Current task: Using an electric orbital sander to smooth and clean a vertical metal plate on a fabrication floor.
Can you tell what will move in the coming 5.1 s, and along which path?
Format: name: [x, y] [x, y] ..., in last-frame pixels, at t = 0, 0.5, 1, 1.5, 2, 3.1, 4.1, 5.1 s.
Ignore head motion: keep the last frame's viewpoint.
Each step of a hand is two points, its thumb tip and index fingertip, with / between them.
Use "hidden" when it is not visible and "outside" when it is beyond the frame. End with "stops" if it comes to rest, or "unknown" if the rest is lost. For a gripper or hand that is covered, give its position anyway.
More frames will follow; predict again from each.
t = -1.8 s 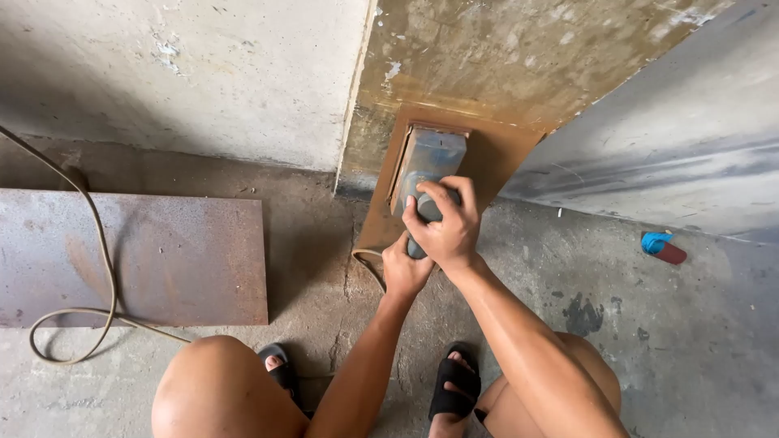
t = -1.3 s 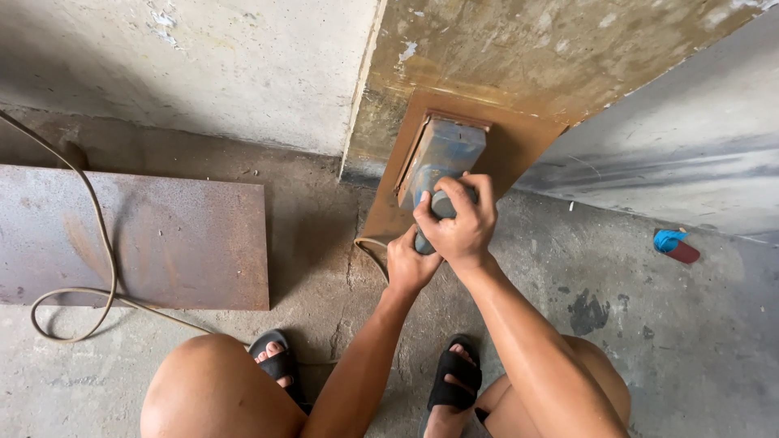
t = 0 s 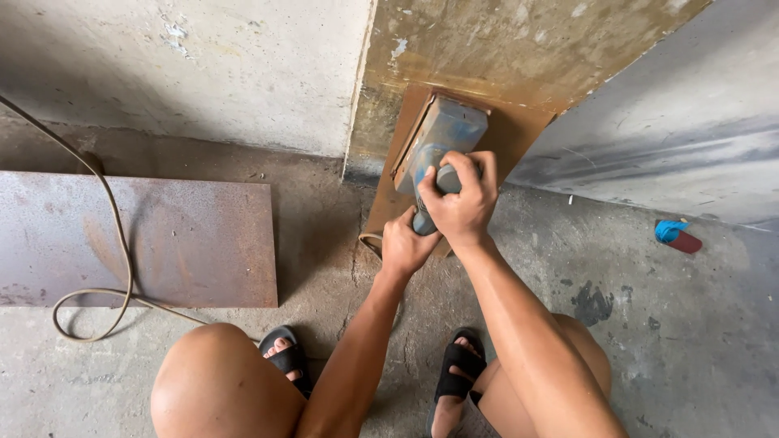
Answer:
grey-blue corded orbital sander: [438, 163] [425, 173] [447, 172] [449, 166] [457, 177] [488, 180] [461, 173] [484, 180]
left hand: [441, 231]/[426, 225] [436, 234]/[423, 233] [451, 238]/[437, 230] [455, 234]/[441, 227] [465, 243]/[452, 235] [491, 249]/[477, 231] [464, 242]/[454, 234] [489, 246]/[475, 239]
right hand: [437, 169]/[444, 164] [417, 184]/[422, 181] [446, 182]/[452, 179] [446, 176]/[453, 171] [452, 189]/[460, 185] [492, 188]/[502, 186] [459, 184]/[467, 181] [483, 190]/[492, 187]

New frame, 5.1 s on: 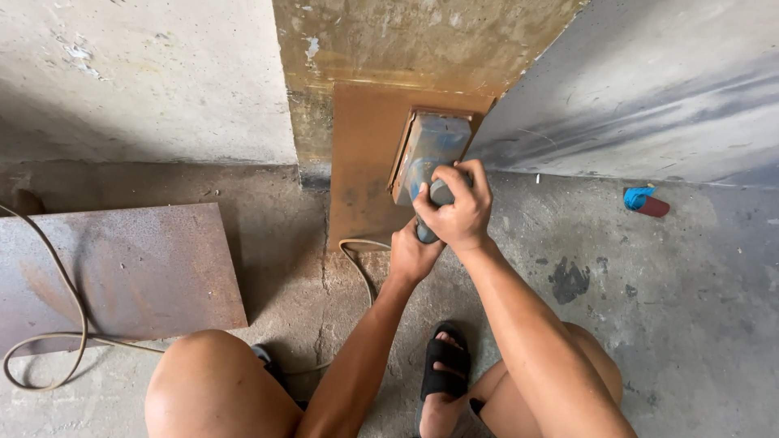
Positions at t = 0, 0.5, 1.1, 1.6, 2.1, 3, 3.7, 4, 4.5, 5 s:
grey-blue corded orbital sander: [432, 172] [445, 169] [450, 175] [447, 177] [441, 166] [428, 168] [397, 175] [386, 178] [368, 177] [375, 180]
left hand: [448, 238]/[435, 232] [461, 237]/[448, 230] [465, 238]/[452, 233] [462, 241]/[448, 234] [457, 233]/[441, 226] [442, 236]/[429, 228] [419, 236]/[407, 234] [406, 240]/[394, 240] [393, 236]/[381, 236] [398, 240]/[385, 240]
right hand: [428, 183]/[436, 179] [444, 181]/[452, 177] [448, 187]/[458, 183] [446, 188]/[455, 184] [438, 177]/[447, 174] [422, 179]/[430, 175] [387, 187]/[393, 183] [373, 192]/[379, 189] [351, 190]/[357, 184] [361, 194]/[367, 188]

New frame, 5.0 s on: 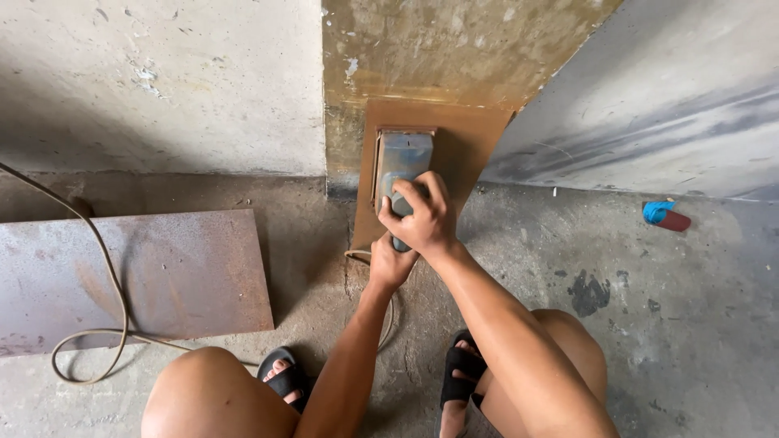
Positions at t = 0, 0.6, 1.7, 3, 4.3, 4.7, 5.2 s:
grey-blue corded orbital sander: [402, 185] [416, 178] [427, 196] [304, 202] [362, 197] [391, 199] [409, 201]
left hand: [421, 243]/[409, 243] [432, 241]/[421, 239] [443, 256]/[428, 250] [347, 258]/[348, 273] [385, 265]/[376, 275] [406, 263]/[396, 271] [424, 260]/[410, 261]
right hand: [390, 196]/[396, 191] [407, 188]/[412, 182] [418, 207]/[431, 194] [390, 214]/[374, 175] [526, 198]/[469, 198] [526, 166]/[497, 209] [414, 236]/[422, 190]

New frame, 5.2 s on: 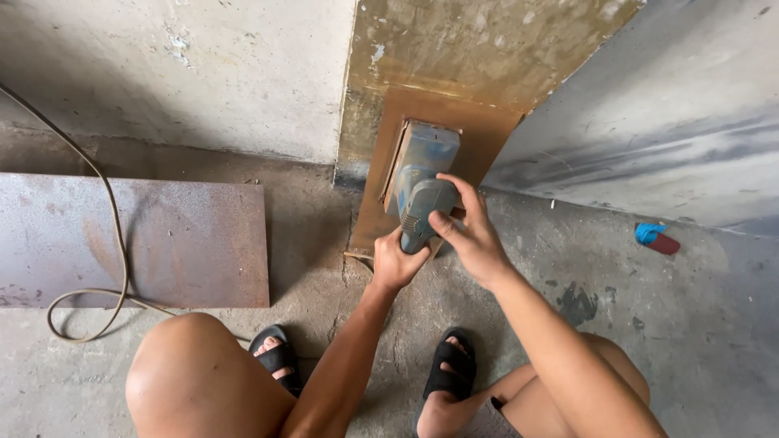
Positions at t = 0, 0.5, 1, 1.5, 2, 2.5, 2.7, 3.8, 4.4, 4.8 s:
grey-blue corded orbital sander: [421, 185] [422, 171] [418, 164] [413, 167] [410, 165] [411, 160] [413, 169] [415, 160] stops
left hand: [428, 246]/[414, 247] [431, 237]/[418, 231] [431, 232]/[418, 227] [424, 233]/[412, 231] [421, 231]/[409, 229] [421, 228]/[410, 227] [423, 235]/[412, 233] [424, 228]/[413, 227] stops
right hand: [427, 211]/[437, 173] [425, 155]/[428, 171] [432, 141]/[424, 161] [421, 149]/[415, 167] [420, 146]/[414, 166] [423, 139]/[418, 158] [424, 151]/[417, 169] [427, 139]/[425, 159] stops

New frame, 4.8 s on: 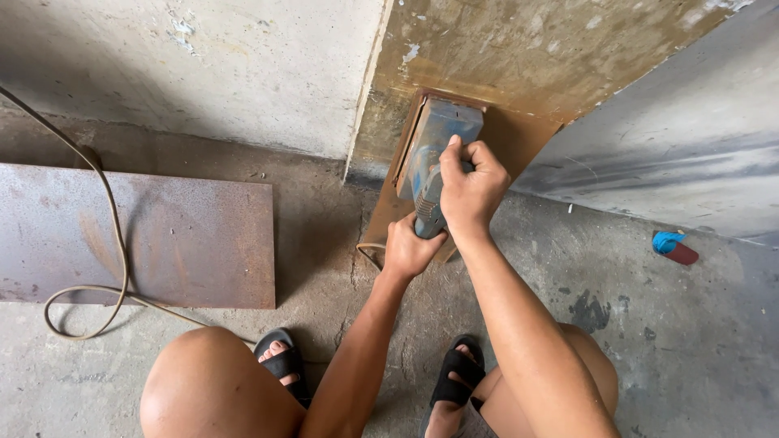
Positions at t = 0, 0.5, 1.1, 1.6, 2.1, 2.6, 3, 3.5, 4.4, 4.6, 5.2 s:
grey-blue corded orbital sander: [437, 163] [441, 165] [449, 166] [453, 168] [461, 171] [471, 172] [481, 174] [497, 179] [527, 188] [529, 186] [519, 183]
left hand: [443, 234]/[431, 232] [447, 237]/[434, 235] [453, 239]/[441, 237] [458, 241]/[445, 240] [464, 242]/[450, 238] [472, 244]/[458, 241] [482, 246]/[467, 243] [494, 249]/[481, 247] [521, 254]/[507, 251] [522, 252]/[508, 248] [515, 253]/[501, 247]
right hand: [457, 142]/[449, 161] [460, 142]/[452, 161] [470, 144]/[461, 163] [474, 147]/[467, 165] [484, 150]/[475, 167] [495, 151]/[485, 170] [508, 154]/[498, 172] [524, 159]/[514, 175] [563, 167]/[551, 183] [567, 165]/[553, 182] [552, 163]/[540, 180]

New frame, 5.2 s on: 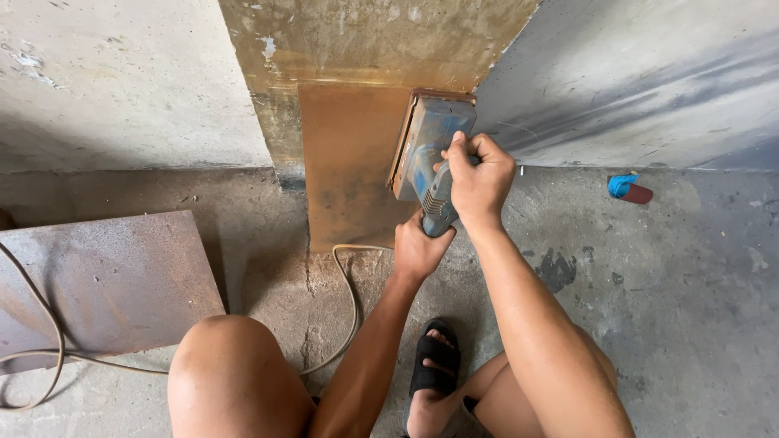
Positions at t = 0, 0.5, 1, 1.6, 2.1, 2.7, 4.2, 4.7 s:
grey-blue corded orbital sander: [435, 161] [423, 162] [406, 163] [379, 158] [356, 160] [342, 161] stops
left hand: [450, 232]/[438, 228] [440, 233]/[429, 231] [424, 232]/[414, 234] [400, 229]/[388, 232] [380, 230]/[370, 236] [369, 232]/[360, 238] stops
right hand: [456, 135]/[448, 155] [439, 135]/[434, 156] [419, 137]/[415, 158] [387, 131]/[386, 154] [359, 132]/[360, 158] [339, 133]/[341, 157] stops

